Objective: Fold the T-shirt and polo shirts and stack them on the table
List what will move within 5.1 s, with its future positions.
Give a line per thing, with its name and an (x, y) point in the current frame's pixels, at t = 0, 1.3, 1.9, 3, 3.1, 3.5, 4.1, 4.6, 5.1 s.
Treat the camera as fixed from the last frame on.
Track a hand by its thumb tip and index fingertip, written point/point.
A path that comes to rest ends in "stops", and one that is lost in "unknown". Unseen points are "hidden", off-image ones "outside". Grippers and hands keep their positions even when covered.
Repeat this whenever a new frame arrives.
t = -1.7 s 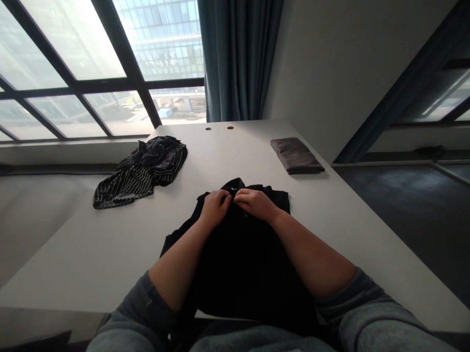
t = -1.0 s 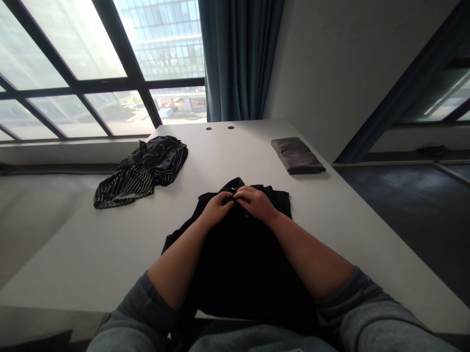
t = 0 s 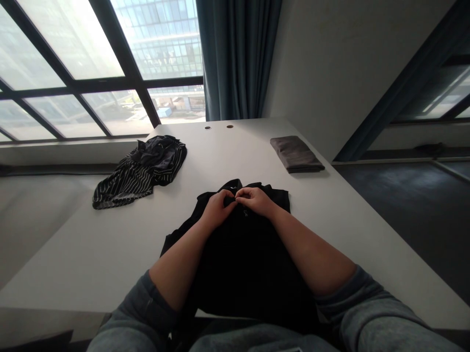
black polo shirt: (239, 256) (238, 256) (239, 257) (239, 256) (240, 256) (240, 253) (236, 235) stops
left hand: (236, 202)/(233, 198) (234, 197)/(236, 202) (232, 197)/(236, 195) (222, 199)/(230, 196) (220, 200)/(226, 197) (216, 201)/(216, 199) (209, 142)/(208, 132) (223, 187)/(213, 179) (203, 186)/(204, 189)
right hand: (236, 200)/(235, 200) (236, 192)/(243, 190) (237, 193)/(240, 190) (250, 195)/(244, 193) (252, 197)/(244, 196) (256, 194)/(250, 194) (262, 137)/(260, 121) (263, 173)/(259, 164) (261, 179)/(260, 176)

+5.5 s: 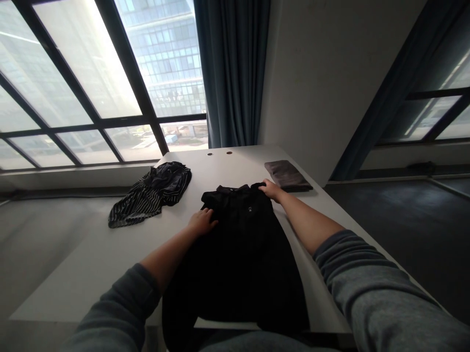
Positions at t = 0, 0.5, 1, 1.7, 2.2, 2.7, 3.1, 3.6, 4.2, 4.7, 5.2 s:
black polo shirt: (236, 251) (234, 252) (234, 252) (238, 248) (237, 243) (235, 245) (235, 244) (235, 241) (235, 240) (234, 239) (237, 258)
left hand: (216, 221)/(214, 215) (186, 198)/(186, 199) (195, 206)/(196, 204) (229, 197)/(225, 190) (229, 193)/(224, 186) unknown
right hand: (258, 189)/(259, 187) (264, 205)/(265, 200) (271, 204)/(276, 199) (238, 197)/(243, 190) (241, 192)/(243, 186) (277, 208)/(275, 199) (284, 209)/(280, 202) (278, 285)/(267, 264) (302, 287)/(286, 278) (292, 292)/(286, 291) (343, 344)/(338, 351)

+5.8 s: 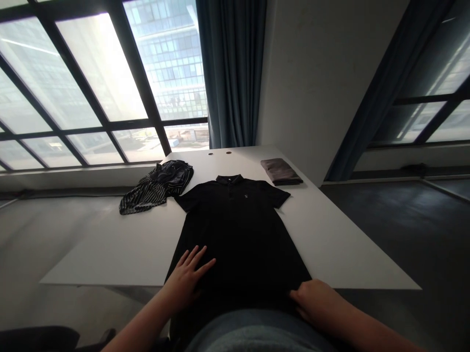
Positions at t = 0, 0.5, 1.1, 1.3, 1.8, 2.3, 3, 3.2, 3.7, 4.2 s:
left hand: (198, 289)/(215, 260) (196, 224)/(197, 219) (196, 200)/(192, 194) (206, 192)/(202, 188) (248, 184)/(246, 179) (248, 182)/(246, 177) (214, 193)/(214, 187) (209, 194)/(209, 189) (196, 202)/(197, 195) (191, 201)/(192, 195)
right hand: (301, 304)/(297, 307) (289, 210)/(284, 210) (283, 199)/(283, 200) (283, 197)/(282, 196) (280, 204)/(276, 197) (280, 202)/(277, 195) (225, 194)/(221, 189) (218, 188)/(216, 183) (216, 188)/(216, 182) (229, 185)/(228, 180)

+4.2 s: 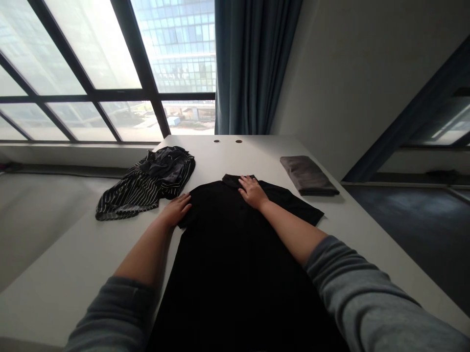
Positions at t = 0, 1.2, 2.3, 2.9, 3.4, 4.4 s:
black polo shirt: (235, 252) (242, 259) stops
left hand: (191, 205)/(192, 197) (179, 210)/(180, 204) unknown
right hand: (241, 189)/(239, 181) (308, 212)/(308, 205) (303, 214)/(311, 199) (302, 209)/(308, 197) (296, 213)/(303, 196) (270, 216)/(267, 207)

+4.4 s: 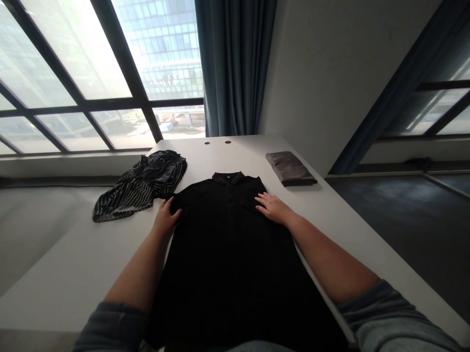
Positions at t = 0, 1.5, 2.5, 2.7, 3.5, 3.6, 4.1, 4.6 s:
left hand: (180, 209)/(173, 197) (261, 177)/(257, 180) (264, 184)/(263, 181) (269, 193)/(265, 185) (209, 195)/(205, 185) (185, 201)/(177, 193) (178, 210)/(170, 209) (189, 211)/(194, 205)
right hand: (257, 206)/(254, 199) (288, 211)/(281, 211) (265, 234)/(258, 214) (265, 234)/(258, 214) unknown

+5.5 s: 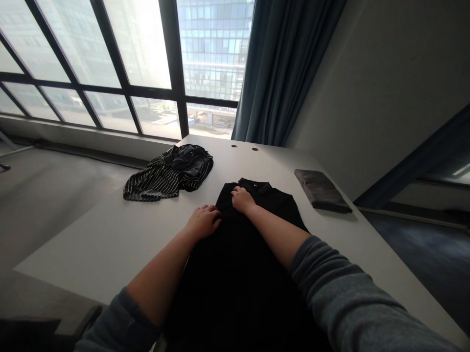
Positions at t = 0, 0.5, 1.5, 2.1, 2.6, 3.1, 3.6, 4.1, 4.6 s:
black polo shirt: (239, 254) (241, 254) (241, 253) (251, 257) (251, 257) (251, 257) (252, 259) (241, 261) (239, 270)
left hand: (218, 222)/(223, 217) (220, 225)/(224, 218) (224, 234)/(222, 217) (212, 250)/(213, 229) (182, 288)/(185, 269) (173, 296)/(167, 300) (167, 334)/(160, 320) outside outside
right hand: (232, 198)/(230, 194) (220, 200)/(224, 191) (240, 206)/(236, 204) (268, 228)/(263, 218) (319, 288)/(307, 265) (317, 285)/(306, 264) (306, 264)/(298, 257) (222, 217)/(213, 211) unknown

